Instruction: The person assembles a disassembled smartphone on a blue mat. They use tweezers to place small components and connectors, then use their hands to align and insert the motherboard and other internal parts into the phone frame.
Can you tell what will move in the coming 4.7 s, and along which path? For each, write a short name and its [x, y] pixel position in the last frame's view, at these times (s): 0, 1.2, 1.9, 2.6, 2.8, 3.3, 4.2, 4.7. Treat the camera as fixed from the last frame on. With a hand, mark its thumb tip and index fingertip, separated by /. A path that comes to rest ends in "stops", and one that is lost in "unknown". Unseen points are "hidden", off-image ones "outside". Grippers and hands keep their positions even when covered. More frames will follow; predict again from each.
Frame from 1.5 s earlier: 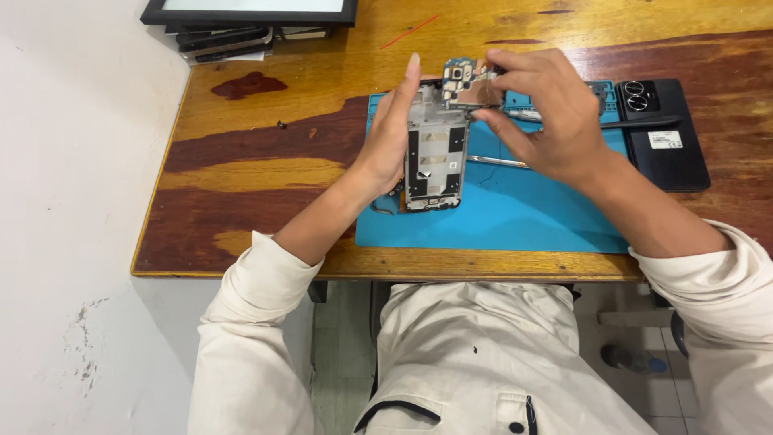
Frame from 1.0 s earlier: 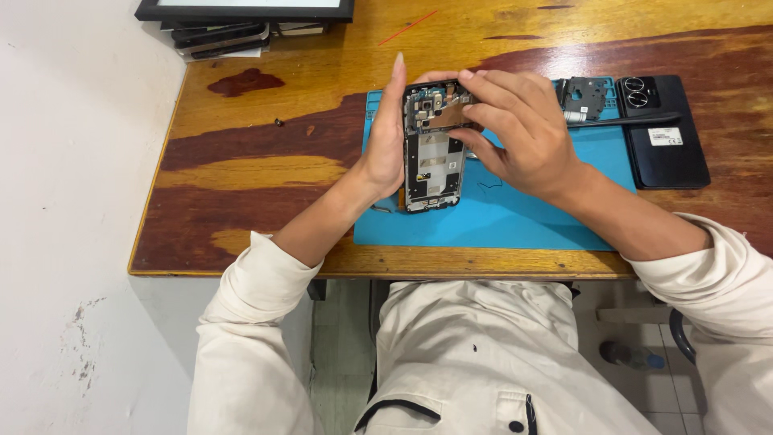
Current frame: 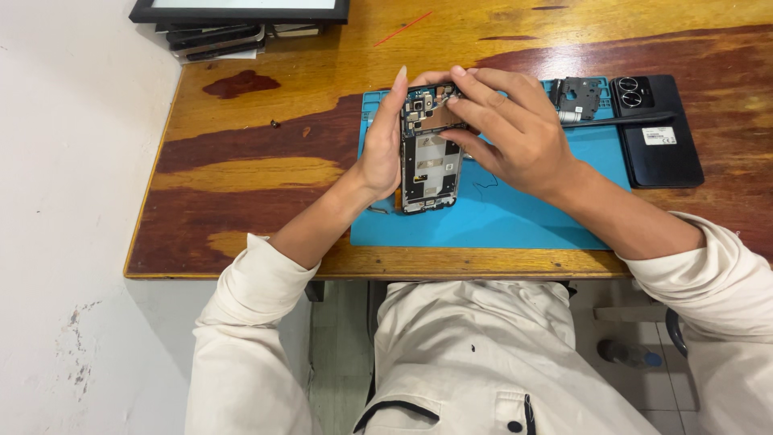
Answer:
open smartphone frame: [431, 149] [436, 151] [442, 144] [444, 146] [440, 139] [437, 139] [415, 126] [419, 131]
phone motherboard: [434, 108] [432, 101] [445, 95] [446, 95] [443, 89] [442, 89] [396, 78] [402, 82]
left hand: [399, 74]/[460, 76] [428, 96]/[457, 95] [445, 102]/[464, 103] [432, 89]/[463, 104] [427, 87]/[457, 98] [449, 99]/[456, 96] [425, 78]/[403, 82] [429, 82]/[412, 82]
right hand: [446, 135]/[456, 101] [447, 128]/[453, 96] [455, 123]/[468, 79] [471, 98]/[474, 74] [468, 109]/[487, 64] [465, 116]/[472, 107] [497, 114]/[503, 108] [488, 137]/[490, 127]

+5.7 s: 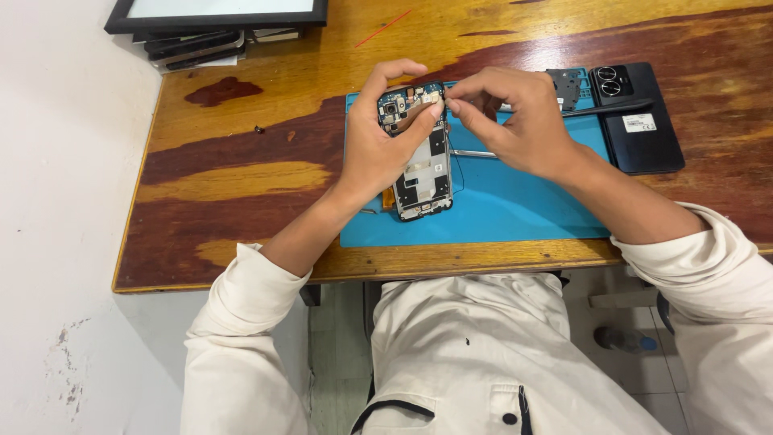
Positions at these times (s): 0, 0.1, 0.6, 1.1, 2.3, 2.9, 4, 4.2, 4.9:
left hand: [438, 109]/[423, 72] [437, 108]/[423, 75] [430, 107]/[427, 80] [430, 106]/[435, 84] [435, 106]/[430, 74] [433, 108]/[433, 84] [435, 110]/[439, 88] stops
right hand: [454, 107]/[452, 96] [455, 108]/[452, 96] [457, 110]/[444, 98] [456, 104]/[451, 87] [453, 106]/[444, 110] stops

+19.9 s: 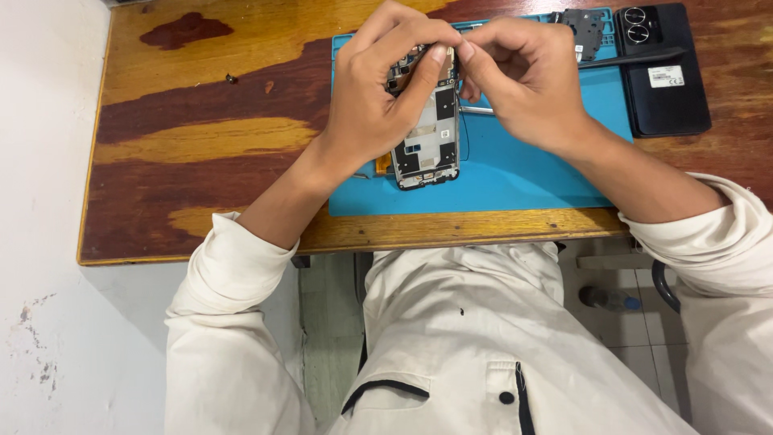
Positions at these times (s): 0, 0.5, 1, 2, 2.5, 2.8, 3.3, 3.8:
left hand: [439, 47]/[450, 39] [440, 47]/[451, 38] [439, 49]/[450, 38] [438, 48]/[440, 21] [433, 46]/[445, 34] stops

